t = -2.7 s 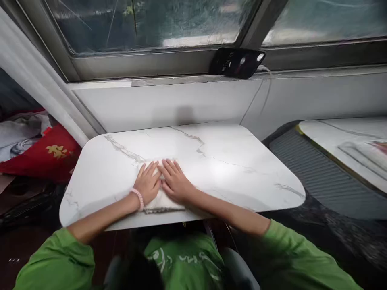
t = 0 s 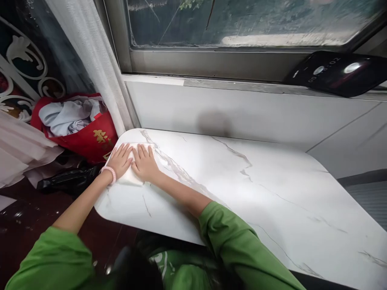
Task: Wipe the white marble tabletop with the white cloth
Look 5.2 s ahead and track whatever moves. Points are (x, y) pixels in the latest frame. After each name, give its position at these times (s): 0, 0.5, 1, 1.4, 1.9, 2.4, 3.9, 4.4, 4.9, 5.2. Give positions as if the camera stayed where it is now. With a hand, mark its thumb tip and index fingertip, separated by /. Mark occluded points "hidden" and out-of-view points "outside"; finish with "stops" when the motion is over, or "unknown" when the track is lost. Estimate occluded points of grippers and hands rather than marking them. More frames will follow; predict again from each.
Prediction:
folded white cloth: (132, 164) (120, 197) (142, 145) (145, 144) (154, 205) (161, 175) (202, 221) (209, 180) (211, 146) (213, 151)
left hand: (130, 159)/(132, 148) (116, 189)/(118, 173) (140, 139)/(141, 131) (144, 139)/(144, 131) (154, 197)/(151, 180) (159, 168)/(160, 156) (204, 213)/(202, 191) (214, 172)/(215, 158) (215, 140)/(217, 131) (216, 144)/(217, 135)
right hand: (132, 163)/(132, 149) (117, 197)/(117, 177) (141, 142)/(141, 133) (147, 141)/(146, 133) (157, 203)/(152, 183) (163, 172)/(160, 160) (207, 218)/(200, 194) (217, 172)/(211, 158) (219, 141)/(217, 130) (219, 146)/(218, 135)

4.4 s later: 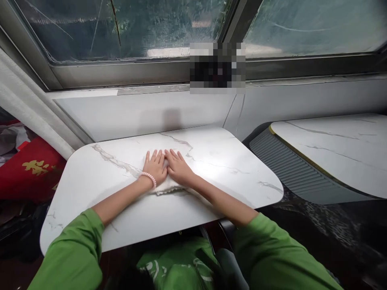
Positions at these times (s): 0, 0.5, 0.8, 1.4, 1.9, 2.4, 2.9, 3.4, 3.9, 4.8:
folded white cloth: (166, 175) (162, 145) (164, 148) (201, 200) (201, 182) (186, 145) (187, 143) (225, 187) (254, 191) (221, 142)
left hand: (166, 166)/(165, 154) (163, 138)/(162, 130) (164, 142)/(163, 134) (206, 194)/(198, 177) (203, 177)/(202, 164) (188, 138)/(188, 131) (189, 137)/(188, 130) (234, 184)/(229, 168) (267, 189)/(260, 171) (224, 138)/(222, 130)
right hand: (169, 166)/(163, 155) (165, 138)/(162, 130) (166, 143)/(163, 134) (206, 196)/(200, 175) (204, 177)/(198, 160) (191, 139)/(185, 130) (192, 138)/(185, 129) (234, 182)/(226, 166) (266, 186)/(256, 169) (225, 136)/(219, 130)

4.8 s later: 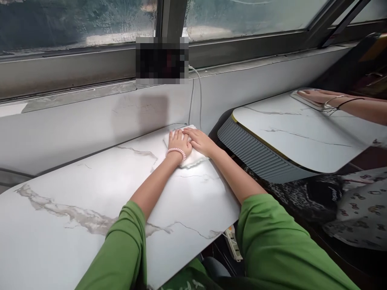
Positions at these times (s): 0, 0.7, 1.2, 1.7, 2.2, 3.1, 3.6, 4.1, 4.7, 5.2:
folded white cloth: (186, 147) (179, 149) (193, 223) (190, 219) (160, 178) (145, 155) (148, 185) (151, 197) (152, 197) (158, 228)
left hand: (188, 142)/(185, 133) (182, 143)/(179, 134) (202, 216)/(195, 192) (199, 215)/(194, 192) (164, 169)/(163, 157) (148, 151)/(147, 141) (150, 176)/(149, 163) (154, 187)/(154, 172) (155, 187)/(154, 173) (165, 222)/(161, 199)
right hand: (188, 140)/(181, 133) (184, 142)/(176, 134) (200, 214)/(188, 195) (198, 214)/(186, 194) (166, 169)/(158, 158) (151, 150)/(144, 142) (154, 175)/(145, 164) (159, 187)/(149, 173) (159, 187)/(149, 173) (166, 221)/(154, 201)

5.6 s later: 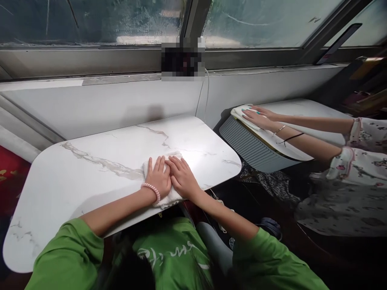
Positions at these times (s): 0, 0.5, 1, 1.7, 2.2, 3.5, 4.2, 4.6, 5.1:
folded white cloth: (165, 180) (148, 167) (142, 141) (139, 136) (139, 160) (119, 179) (108, 143) (100, 188) (46, 245)
left hand: (170, 175)/(169, 162) (149, 157)/(151, 149) (141, 132)/(144, 128) (139, 128)/(140, 124) (139, 152)/(140, 144) (117, 172)/(121, 162) (106, 138)/(110, 133) (99, 183)/(106, 172) (41, 243)/(46, 218)
right hand: (172, 173)/(165, 160) (151, 156)/(144, 150) (144, 132)/(139, 129) (142, 128)/(136, 125) (142, 150)/(137, 145) (120, 171)/(116, 160) (110, 138)/(107, 131) (101, 186)/(99, 169) (44, 243)/(34, 225)

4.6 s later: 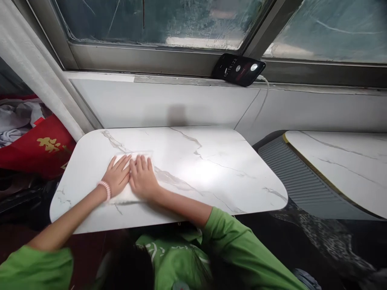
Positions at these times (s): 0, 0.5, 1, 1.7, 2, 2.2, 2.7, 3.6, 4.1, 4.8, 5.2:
folded white cloth: (129, 178) (81, 214) (101, 148) (109, 181) (119, 204) (120, 187) (132, 143) (167, 189) (187, 186) (181, 141) (186, 150)
left hand: (129, 173)/(137, 164) (78, 210)/(84, 191) (102, 143)/(106, 137) (107, 175)/(109, 165) (116, 199)/(118, 185) (119, 181)/(121, 170) (131, 138)/(133, 131) (169, 183)/(169, 168) (192, 180)/(192, 166) (184, 135)/(185, 129) (189, 143)/(189, 136)
right hand: (131, 176)/(132, 160) (81, 212)/(75, 193) (103, 143)/(101, 135) (110, 176)/(105, 164) (120, 200)/(113, 186) (123, 181)/(116, 169) (135, 137)/(130, 131) (173, 182)/(165, 171) (194, 176)/(185, 168) (187, 134)/(180, 129) (191, 142)/(185, 135)

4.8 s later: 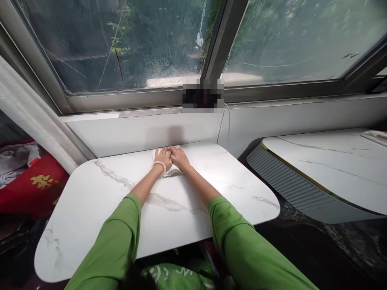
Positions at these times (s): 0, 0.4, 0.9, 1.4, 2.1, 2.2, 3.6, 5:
folded white cloth: (169, 162) (174, 170) (214, 205) (218, 184) (213, 153) (213, 153) (209, 164) (199, 203)
left hand: (170, 156)/(171, 150) (175, 163)/(175, 157) (221, 203)/(217, 187) (225, 180)/(223, 169) (217, 148)/(215, 142) (217, 150)/(216, 144) (213, 159)/(214, 153) (202, 198)/(204, 187)
right hand: (173, 155)/(167, 151) (177, 162)/(171, 157) (222, 200)/(211, 187) (227, 178)/(217, 169) (218, 148)/(211, 143) (219, 149)/(212, 144) (215, 158)/(208, 153) (203, 193)/(197, 181)

